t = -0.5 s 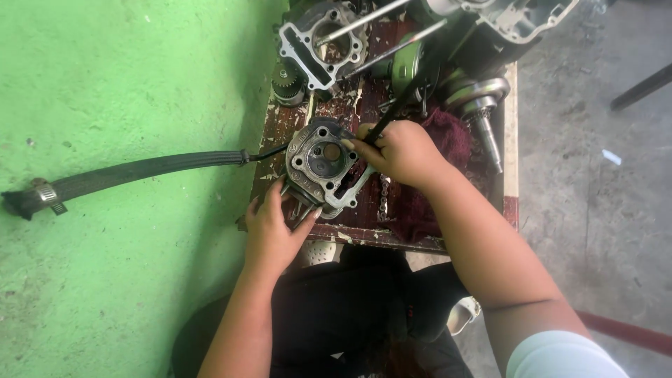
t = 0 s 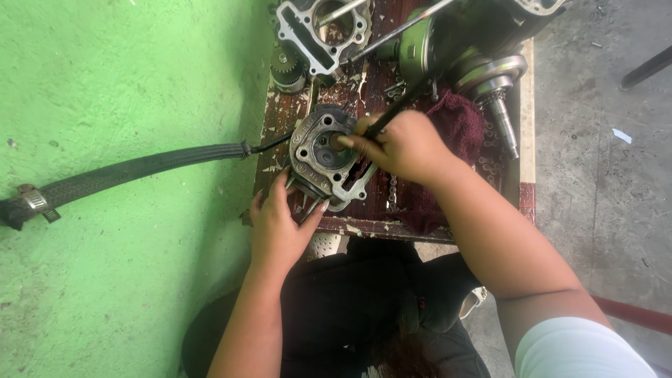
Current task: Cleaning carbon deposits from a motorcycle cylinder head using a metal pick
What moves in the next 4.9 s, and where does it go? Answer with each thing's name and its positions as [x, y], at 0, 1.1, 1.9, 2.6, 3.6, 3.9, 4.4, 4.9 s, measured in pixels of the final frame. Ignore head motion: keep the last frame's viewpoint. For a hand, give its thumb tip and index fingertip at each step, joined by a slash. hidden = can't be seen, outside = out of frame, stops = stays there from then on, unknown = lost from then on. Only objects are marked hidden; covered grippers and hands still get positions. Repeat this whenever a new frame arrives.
metal motorcycle cylinder head with attached hose: [331, 156] [332, 147] [337, 145] stops
long dark metal pick: [410, 96] [434, 124] [444, 137] [445, 133] [438, 130] [450, 146] [444, 133] [419, 129]
left hand: [325, 209]/[288, 172] [324, 199]/[293, 156] [324, 196]/[297, 149] [321, 195]/[300, 150] [317, 193]/[297, 148] stops
right hand: [346, 137]/[363, 142] [338, 153]/[350, 157] [351, 150]/[364, 151] [353, 154]/[359, 161] [358, 165]/[366, 171] [361, 162]/[376, 166] [365, 172]/[373, 179] [347, 190]/[360, 193]

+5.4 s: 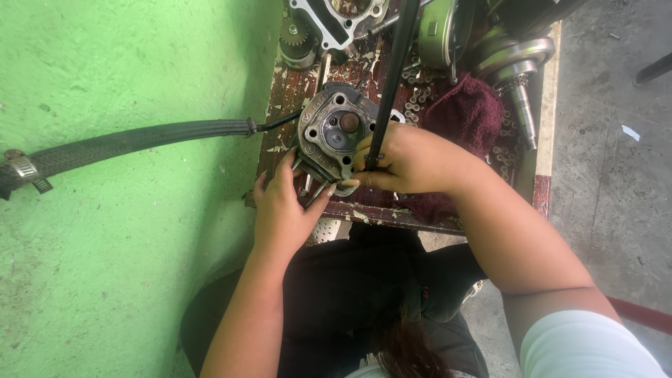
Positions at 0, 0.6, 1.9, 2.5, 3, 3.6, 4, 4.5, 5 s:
metal motorcycle cylinder head with attached hose: [337, 136] [337, 136] [335, 134] [341, 134] [347, 135] [343, 135] [338, 127] [331, 122] [320, 110]
long dark metal pick: [394, 79] [429, 77] [407, 39] [440, 48] [496, 48] [503, 46] [543, 49] [561, 61] [559, 66]
left hand: [333, 191]/[297, 154] [333, 189]/[295, 151] [327, 193]/[292, 151] [327, 190]/[292, 150] [330, 187]/[290, 153] [329, 182]/[288, 158] [324, 173]/[281, 152] [318, 164]/[272, 146] [299, 146]/[266, 143]
right hand: [355, 181]/[369, 179] [369, 150]/[386, 150] [375, 143]/[391, 147] [385, 114]/[398, 120] [396, 87]/[415, 101] [399, 81]/[414, 92] [405, 76]/[421, 87] [413, 77]/[426, 93] [413, 83]/[425, 95]

